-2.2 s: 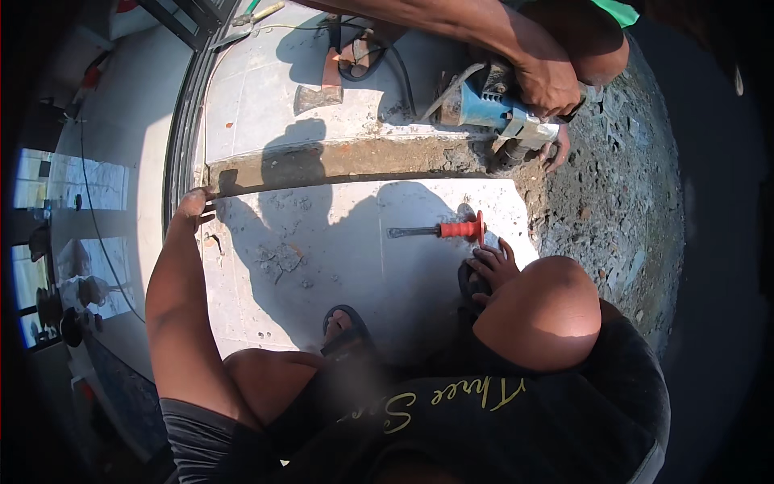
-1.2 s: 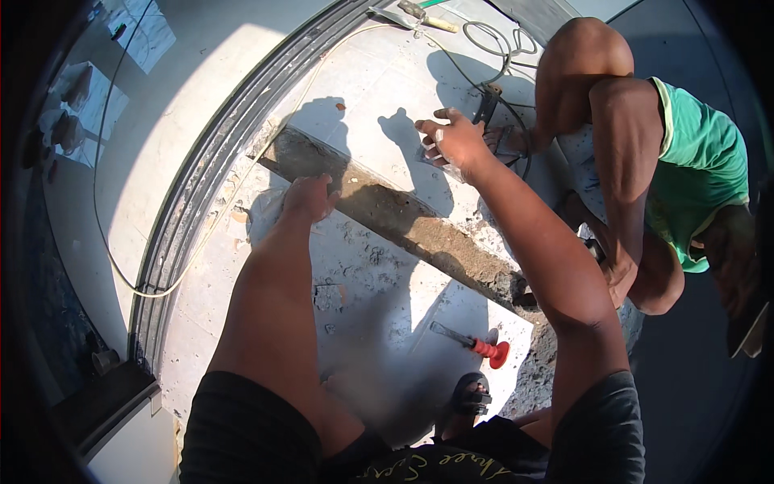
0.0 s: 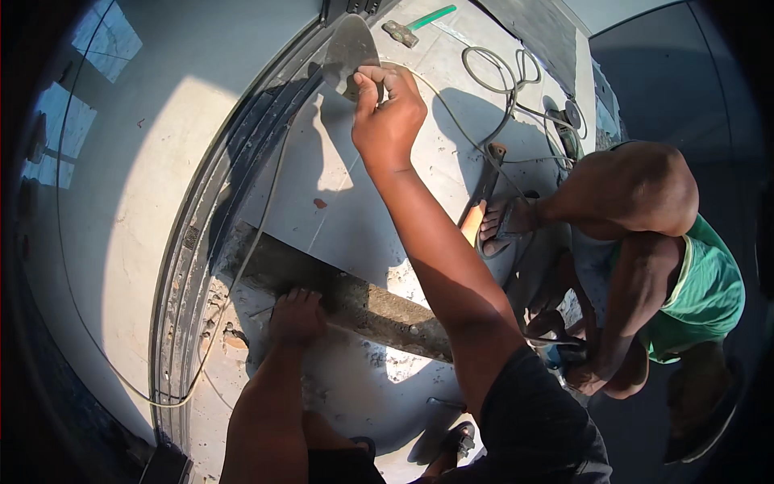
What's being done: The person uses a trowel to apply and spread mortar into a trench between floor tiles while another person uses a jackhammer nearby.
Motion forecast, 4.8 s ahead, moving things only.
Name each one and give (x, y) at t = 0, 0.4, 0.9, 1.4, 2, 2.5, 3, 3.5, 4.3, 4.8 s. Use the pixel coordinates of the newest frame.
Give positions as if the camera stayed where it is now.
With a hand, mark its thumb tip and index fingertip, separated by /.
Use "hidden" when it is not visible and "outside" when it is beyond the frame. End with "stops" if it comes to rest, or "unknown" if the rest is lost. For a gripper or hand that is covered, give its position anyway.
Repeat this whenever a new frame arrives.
steel trowel with pale wooden handle: (353, 58) outside (514, 458) (526, 418) (515, 370) (532, 372) (527, 370) (522, 351) (509, 366) (509, 366)
left hand: (320, 308)/(317, 298) (311, 280)/(309, 268) (488, 453)/(486, 434) (526, 409)/(522, 403) (480, 410)/(499, 382) stops
right hand: (363, 81)/(363, 77) outside (518, 456)/(521, 453) (507, 432)/(498, 423) (512, 383)/(510, 382) (522, 386)/(513, 389) (524, 381)/(521, 381) (520, 365)/(518, 363) (509, 376)/(501, 376) (510, 376)/(506, 374)

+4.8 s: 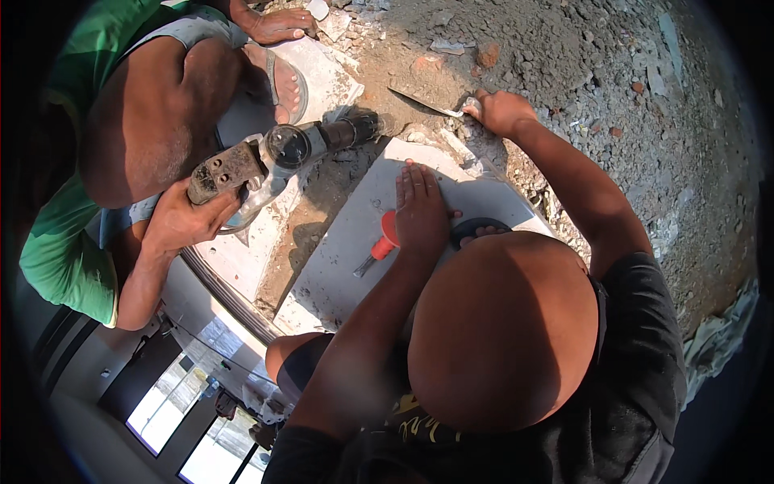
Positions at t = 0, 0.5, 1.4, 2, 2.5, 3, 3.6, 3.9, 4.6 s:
steel trowel with pale wooden handle: (438, 108) (452, 102) (462, 113) (491, 95) (479, 105) (471, 87) (460, 130) (464, 98) (514, 63)
right hand: (467, 105)/(484, 98) (484, 113)/(499, 117) (500, 119)/(521, 118) (518, 120)/(537, 118) (509, 112)/(529, 105) (507, 93)/(531, 93) (487, 132)/(514, 122) (488, 113)/(516, 117) (519, 92)/(541, 104)

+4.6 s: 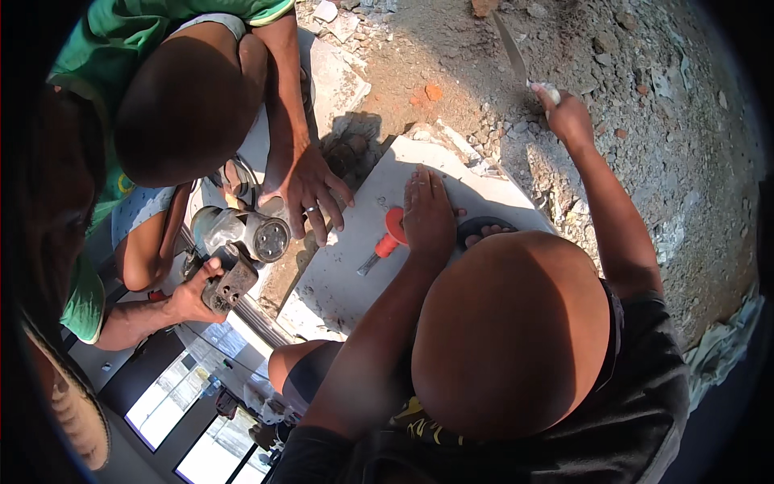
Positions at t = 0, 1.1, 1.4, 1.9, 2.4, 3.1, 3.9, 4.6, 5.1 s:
steel trowel with pale wooden handle: (519, 64) (437, 118) (501, 62) (497, 73) (440, 107) (635, 63) (481, 98) (474, 101) (469, 112)
right hand: (524, 93)/(546, 106) (466, 118)/(493, 109) (516, 80)/(541, 87) (518, 86)/(546, 82) (467, 110)/(491, 100) (640, 86)/(654, 105) (512, 122)/(529, 110) (517, 111)/(506, 85) (531, 95)/(526, 89)

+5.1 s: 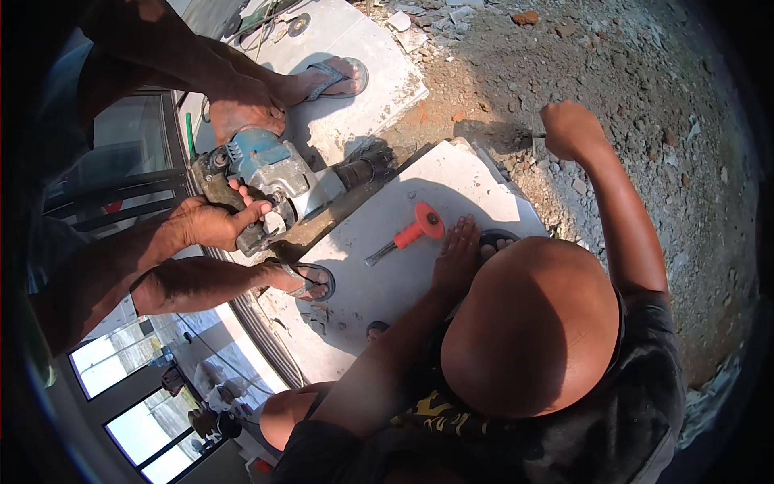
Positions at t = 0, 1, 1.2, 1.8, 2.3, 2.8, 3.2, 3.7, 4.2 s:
steel trowel with pale wooden handle: (508, 136) (501, 134) (499, 134) (499, 135) (500, 135) (550, 119) (542, 120) (540, 114) (484, 81)
right hand: (561, 131)/(557, 127) (552, 121)/(548, 118) (553, 120)/(549, 118) (550, 121)/(546, 119) (548, 118)/(545, 117) (584, 116)/(583, 104) (564, 97)/(565, 84) (536, 92)/(547, 90) (493, 44)/(498, 52)

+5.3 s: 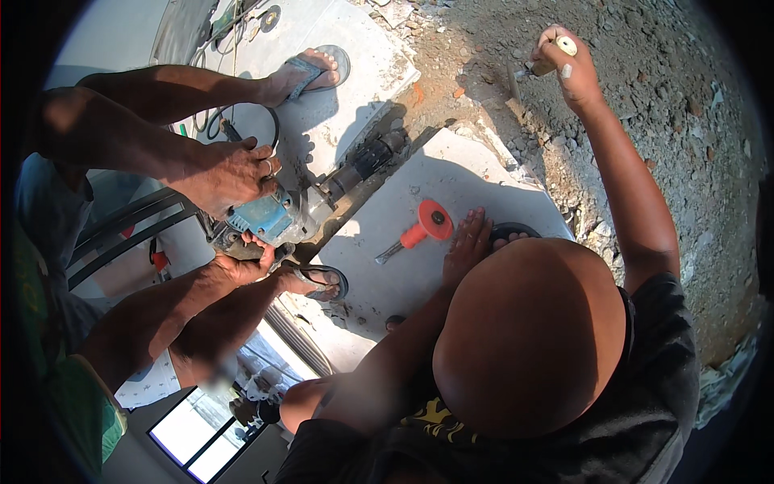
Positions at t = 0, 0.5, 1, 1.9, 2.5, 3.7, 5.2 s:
steel trowel with pale wooden handle: (522, 75) (523, 78) (528, 74) (432, 104) (468, 71) (562, 53) (502, 50)
right hand: (541, 45)/(538, 46) (541, 47)/(539, 50) (552, 48)/(561, 42) (476, 95)/(475, 80) (522, 66)/(519, 57) (599, 73)/(595, 56) (537, 66)/(549, 63)

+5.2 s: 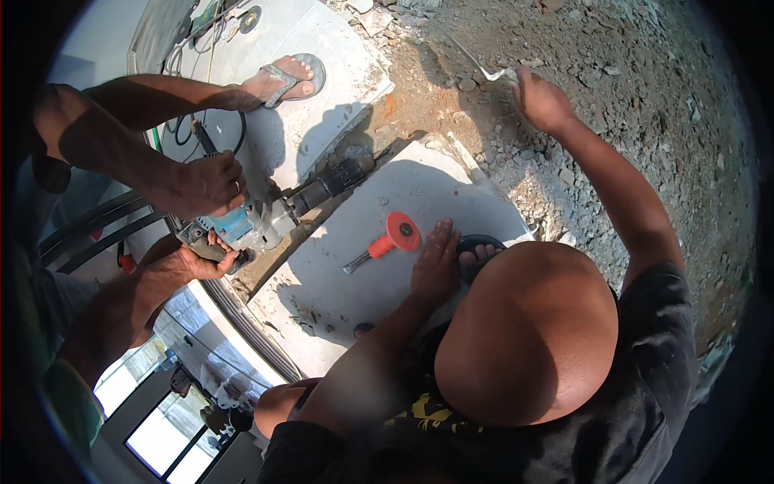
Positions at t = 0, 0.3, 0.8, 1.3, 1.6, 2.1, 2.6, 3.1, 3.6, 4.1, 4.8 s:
steel trowel with pale wooden handle: (479, 64) (434, 61) (583, 72) (447, 97) (506, 74) (458, 121) (507, 46) (478, 116) (460, 127) (562, 74) (480, 121)
right hand: (513, 82)/(524, 79) (477, 70)/(480, 69) (596, 92)/(607, 96) (482, 111)/(493, 107) (539, 89)/(548, 86) (493, 121)/(507, 104) (533, 42)/(542, 30) (514, 105)/(514, 89) (499, 121)/(505, 108) (591, 93)/(605, 91) (511, 144)/(531, 142)

